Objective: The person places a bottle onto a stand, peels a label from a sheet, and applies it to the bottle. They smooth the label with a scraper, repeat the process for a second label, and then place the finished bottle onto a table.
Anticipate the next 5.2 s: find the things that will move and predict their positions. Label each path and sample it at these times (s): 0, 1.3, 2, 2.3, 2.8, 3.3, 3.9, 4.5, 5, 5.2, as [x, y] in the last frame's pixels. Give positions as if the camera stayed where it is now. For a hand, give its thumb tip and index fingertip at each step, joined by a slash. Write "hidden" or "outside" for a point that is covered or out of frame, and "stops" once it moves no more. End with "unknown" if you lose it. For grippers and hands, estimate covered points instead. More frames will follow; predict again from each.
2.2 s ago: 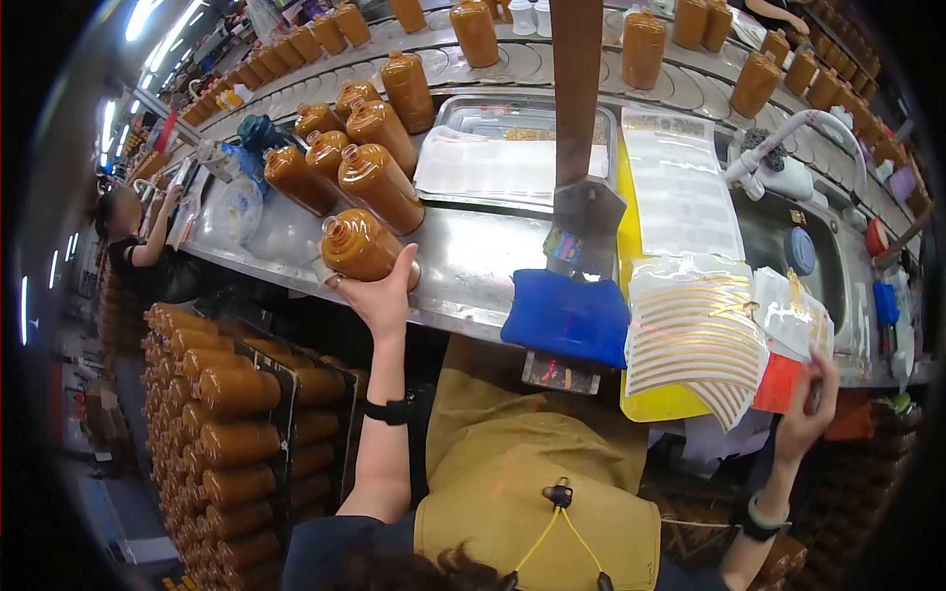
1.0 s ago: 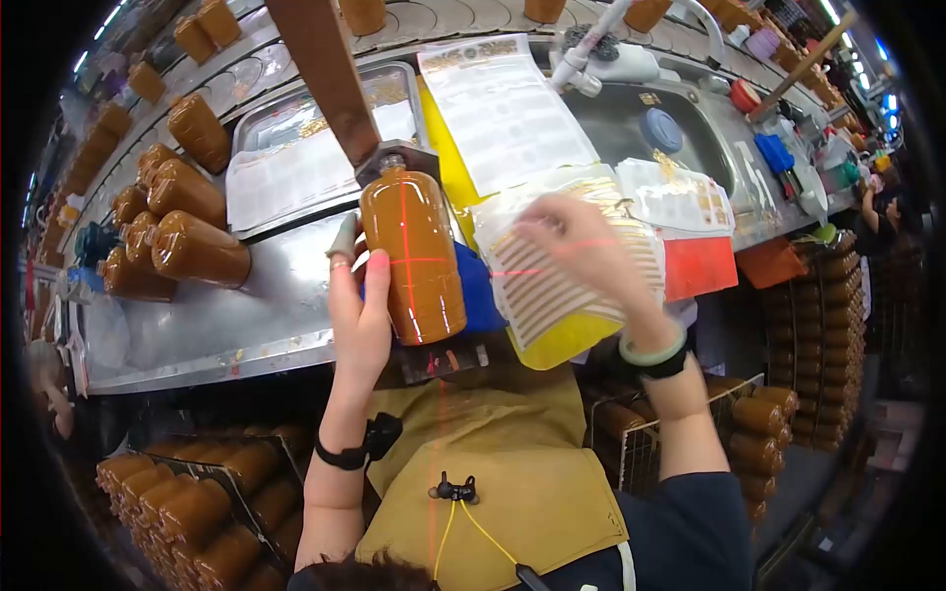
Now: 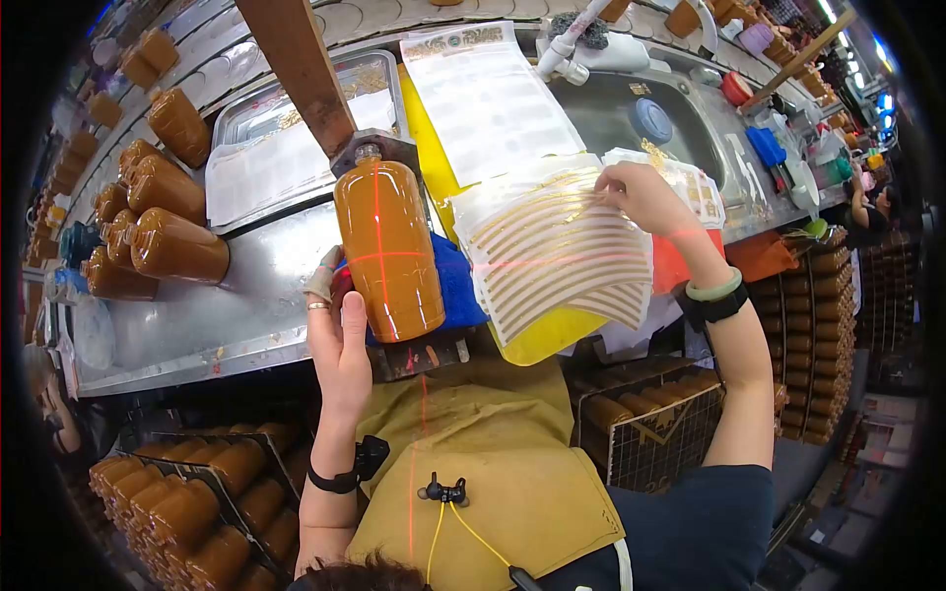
thin gold strip label: [535, 197] hidden [454, 310] [399, 349] [410, 334] [414, 333] [411, 332] [416, 329] [428, 326] [415, 329]
dark flat scraper: hidden [645, 149] [529, 307] [481, 342] [493, 321] [492, 318] [488, 318] [502, 312] stops
left hand: [353, 293]/[335, 250] [364, 288]/[319, 224] [400, 325]/[347, 268] [395, 343]/[348, 278] [387, 331]/[350, 275] [390, 331]/[350, 275] [388, 328]/[347, 272] [386, 329]/[386, 332] [405, 329]/[398, 341] [388, 326]/[381, 327]
right hand: [608, 200]/[604, 194] [605, 108]/[597, 110] [488, 310]/[481, 302] [426, 357]/[426, 351] [442, 330]/[450, 326] [439, 322]/[447, 323] [436, 323]/[449, 324] [458, 321]/[466, 318] stops

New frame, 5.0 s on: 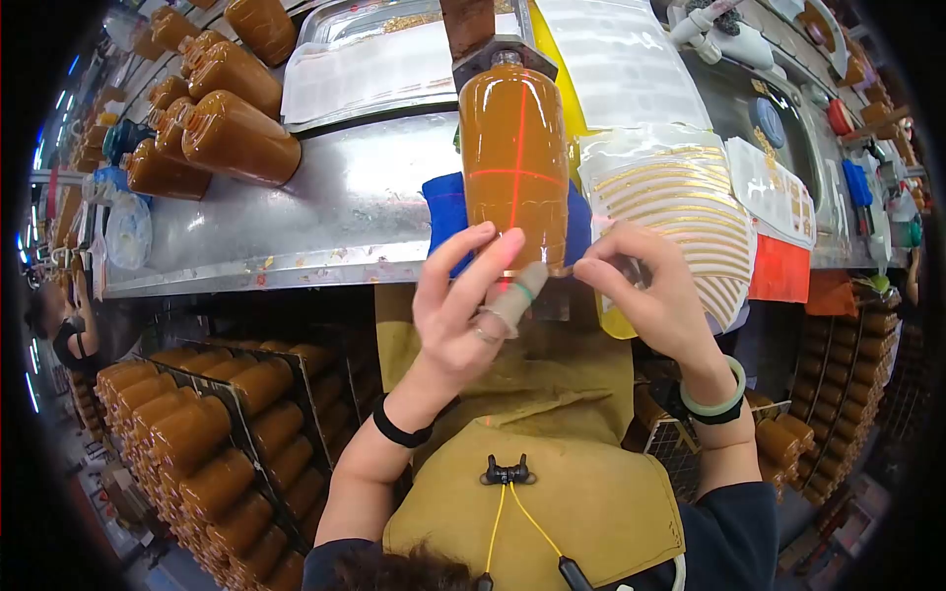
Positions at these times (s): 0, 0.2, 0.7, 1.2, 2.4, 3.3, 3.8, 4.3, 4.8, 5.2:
thin gold strip label: [553, 272] [533, 272] [536, 274] [544, 272] hidden hidden hidden [522, 274] [526, 274] [543, 273]
dark flat scraper: [631, 272] [632, 271] [636, 279] [639, 269] [663, 310] hidden hidden [617, 271] [609, 281] [639, 278]
left hand: [517, 270]/[511, 282] [493, 263]/[491, 262] [494, 263]/[480, 248] [503, 267]/[502, 261] [561, 286]/[595, 270] [565, 273]/[595, 256] [567, 274]/[585, 263] [529, 295]/[452, 229] [497, 279]/[482, 259] [501, 267]/[505, 264]
right hand: [582, 274]/[586, 270] [583, 274]/[585, 272] [585, 279]/[589, 277] [590, 272]/[595, 269] [626, 276]/[627, 261] [635, 276]/[628, 259] [620, 262]/[595, 252] [571, 281]/[575, 280] [561, 299]/[573, 279] [587, 301]/[592, 283]

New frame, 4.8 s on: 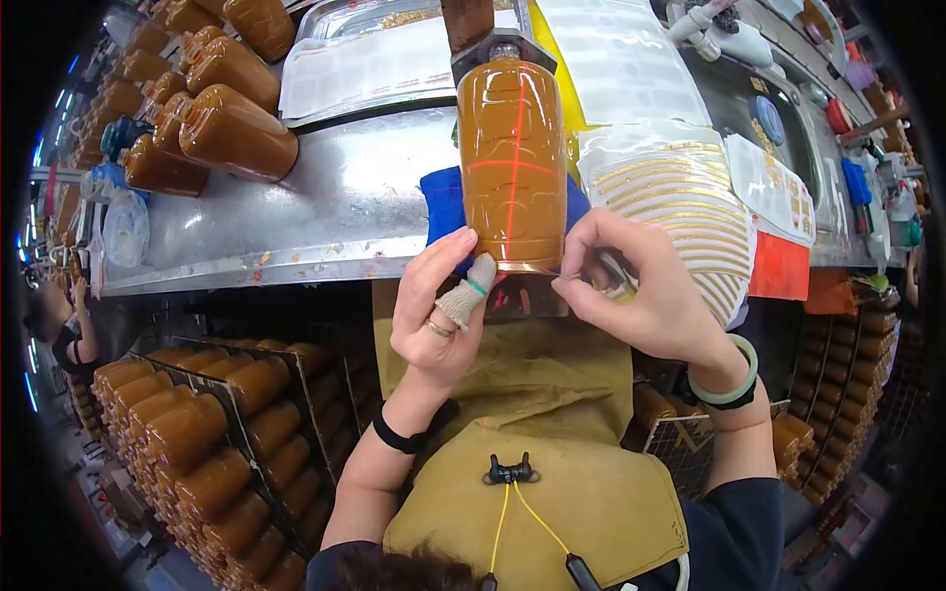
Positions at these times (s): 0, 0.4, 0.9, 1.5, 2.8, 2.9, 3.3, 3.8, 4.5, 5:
thin gold strip label: [525, 267] [542, 267] [562, 264] [588, 262] [541, 266] [547, 265] [537, 264] stops
dark flat scraper: [609, 273] [640, 271] [637, 287] [669, 269] [660, 266] [656, 265] [643, 266] [631, 266] stops
left hand: [495, 273]/[480, 252] [499, 260]/[503, 257] [522, 264]/[524, 250] [545, 267]/[552, 252] [490, 262]/[488, 256] [500, 260]/[498, 259] [491, 256]/[481, 252] [492, 258]/[482, 248] [494, 259]/[472, 231] [495, 259]/[481, 233]
right hand: [560, 292]/[572, 272] [587, 294]/[592, 277] [618, 266]/[615, 248] [629, 260]/[625, 245] [604, 267]/[608, 262] [607, 267]/[611, 262] [592, 264]/[597, 266] [579, 268]/[585, 264] stops

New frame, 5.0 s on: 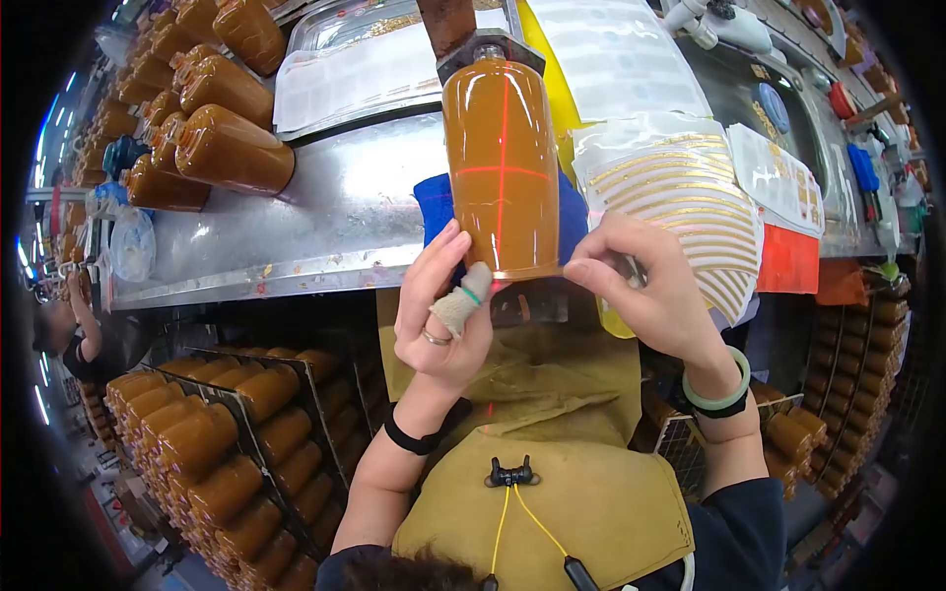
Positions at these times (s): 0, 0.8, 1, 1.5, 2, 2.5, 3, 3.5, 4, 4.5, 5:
dark flat scraper: [631, 269] [624, 270] [623, 268] [611, 271] [594, 261] [595, 261] [596, 262] [610, 253] [565, 302] hidden hidden
left hand: [488, 267]/[470, 242] [485, 267]/[484, 263] [497, 262]/[497, 273] [490, 272]/[501, 261] [483, 264]/[477, 256] [477, 267]/[469, 242] [494, 279]/[474, 252] [544, 281]/[473, 241] [518, 257]/[480, 187] [533, 270]/[454, 172] [523, 259]/[460, 167]
right hand: [574, 274]/[581, 271] [567, 274]/[575, 271] [565, 271]/[577, 267] [551, 272]/[566, 270] [535, 265]/[560, 255] [542, 259]/[558, 258] [543, 257]/[556, 258] [627, 224]/[617, 198] [570, 278]/[577, 242] [752, 112]/[754, 121] [768, 151]/[774, 153]

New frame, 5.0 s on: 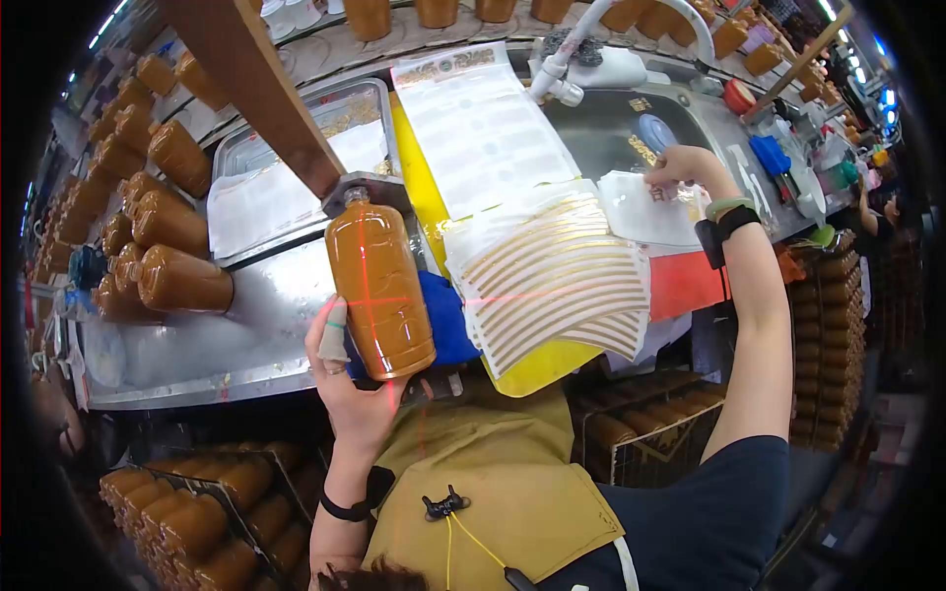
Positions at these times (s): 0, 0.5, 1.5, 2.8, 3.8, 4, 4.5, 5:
thin gold strip label: [404, 371] [398, 371] [391, 372] [383, 370] hidden hidden [385, 370] [385, 370]
gold and red decal label: hidden [618, 157] [372, 268] [366, 267] [363, 266] [362, 266] [372, 267] [373, 267]
dark flat scraper: hidden hidden [416, 240] [412, 230] [411, 230] [411, 230] [441, 271] [438, 275]
left hand: [410, 355]/[342, 301] [397, 356]/[335, 304] [379, 307]/[342, 245] [359, 301]/[333, 250] unknown
right hand: [650, 184]/[658, 183] [608, 151]/[612, 148] [369, 248]/[366, 233] [364, 239]/[367, 234] [364, 239]/[369, 235] [363, 238]/[368, 235] [398, 262]/[404, 224] [382, 290]/[403, 225]

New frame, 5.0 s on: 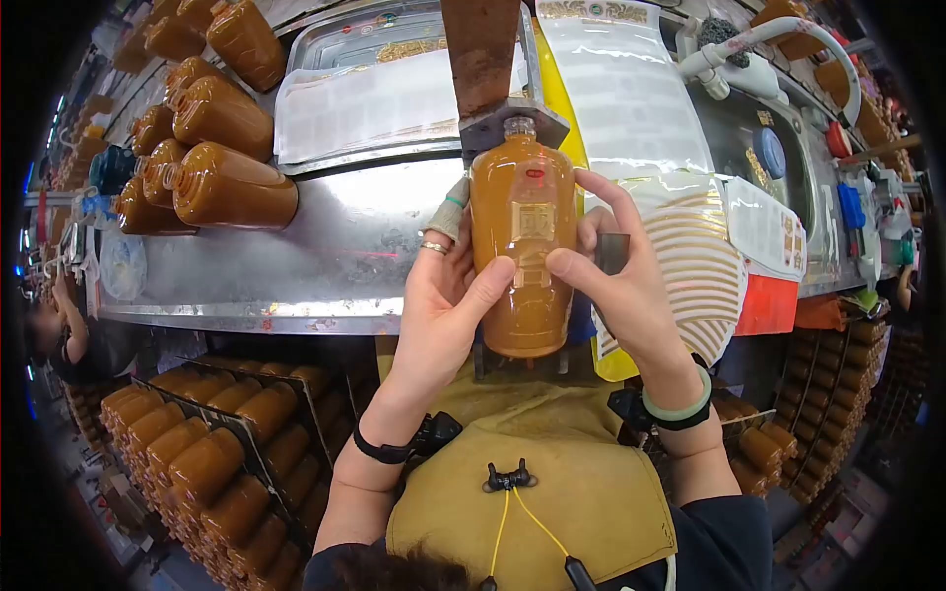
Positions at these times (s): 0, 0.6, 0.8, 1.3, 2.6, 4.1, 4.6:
dark flat scraper: [612, 254] [610, 250] [607, 252] [607, 260] [609, 270] [599, 207] [593, 162]
right hand: [545, 256]/[571, 180] [544, 255]/[570, 181] [551, 253]/[570, 183] [547, 260]/[569, 214] [600, 250]/[607, 200] [533, 206]/[566, 181] [612, 160]/[586, 121]

